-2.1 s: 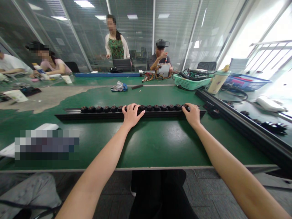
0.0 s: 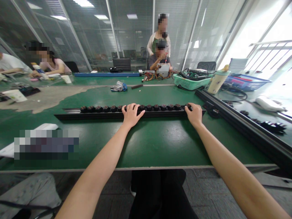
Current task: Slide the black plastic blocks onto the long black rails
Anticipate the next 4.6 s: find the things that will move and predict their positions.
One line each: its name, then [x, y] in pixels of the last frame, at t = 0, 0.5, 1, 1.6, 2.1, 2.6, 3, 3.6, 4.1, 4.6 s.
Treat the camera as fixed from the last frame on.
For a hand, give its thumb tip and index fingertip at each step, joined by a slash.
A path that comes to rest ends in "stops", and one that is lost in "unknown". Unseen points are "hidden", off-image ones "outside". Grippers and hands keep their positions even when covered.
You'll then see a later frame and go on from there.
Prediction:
black plastic block: [190, 108] [190, 107] [191, 107] [192, 107] [192, 107] [192, 107] [193, 108] stops
right hand: [186, 107]/[186, 105] [187, 107]/[186, 105] [187, 107]/[187, 105] [188, 107]/[188, 105] [189, 107]/[190, 104] [189, 107]/[190, 104] [190, 107]/[191, 104] stops

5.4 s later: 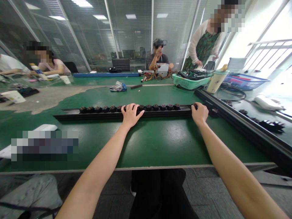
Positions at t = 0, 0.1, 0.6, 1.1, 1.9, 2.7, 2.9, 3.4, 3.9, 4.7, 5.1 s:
black plastic block: [196, 106] [196, 106] [195, 107] [196, 107] [196, 107] [198, 107] [198, 107] [198, 107] [199, 107] [201, 106] [202, 107]
right hand: [193, 106]/[192, 104] [193, 106]/[193, 104] [193, 106]/[193, 104] [193, 106]/[194, 104] [194, 107]/[194, 104] [195, 106]/[195, 104] [195, 106]/[195, 104] [195, 106]/[196, 104] [197, 106]/[197, 104] stops

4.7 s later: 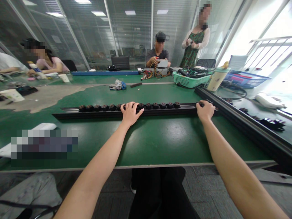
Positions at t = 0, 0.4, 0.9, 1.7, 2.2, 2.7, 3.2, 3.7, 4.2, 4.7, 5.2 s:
black plastic block: [202, 105] [202, 105] [203, 105] [203, 105] [205, 105] [205, 105] [205, 105] [207, 105] [210, 106] [210, 109] [210, 113]
right hand: [198, 105]/[199, 102] [198, 105]/[199, 103] [199, 105]/[200, 102] [200, 105]/[202, 102] [202, 105]/[203, 102] [202, 104]/[203, 102] [203, 105]/[203, 102] [204, 104]/[205, 102] [207, 106]/[207, 103] [209, 109]/[208, 106] [214, 109]/[216, 108]

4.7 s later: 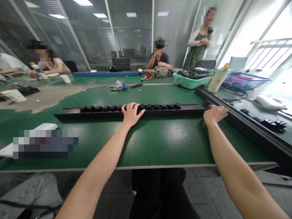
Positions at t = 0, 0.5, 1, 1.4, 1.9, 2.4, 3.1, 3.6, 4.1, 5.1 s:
black plastic block: [211, 110] [211, 115] [211, 119] stops
right hand: [210, 110]/[209, 107] [215, 110]/[217, 109] [180, 105]/[178, 98] [175, 108]/[170, 103] [177, 108]/[170, 104] [178, 109]/[171, 104] [180, 109]/[172, 104] [179, 107]/[173, 103] [179, 105]/[178, 102] [180, 104]/[178, 104]

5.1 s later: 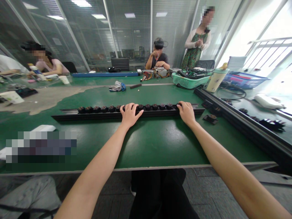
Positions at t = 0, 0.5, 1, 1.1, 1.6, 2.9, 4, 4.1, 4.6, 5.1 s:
black plastic block: [180, 106] [182, 106] [182, 106] [183, 106] [185, 107] [185, 107] [186, 107] stops
right hand: [179, 105]/[176, 104] [180, 104]/[178, 104] [181, 104]/[179, 104] [181, 104]/[179, 104] [181, 105]/[181, 102] [182, 105]/[181, 105] [183, 106]/[183, 105] [183, 105]/[183, 105] [184, 105]/[184, 105] [183, 106]/[185, 104]

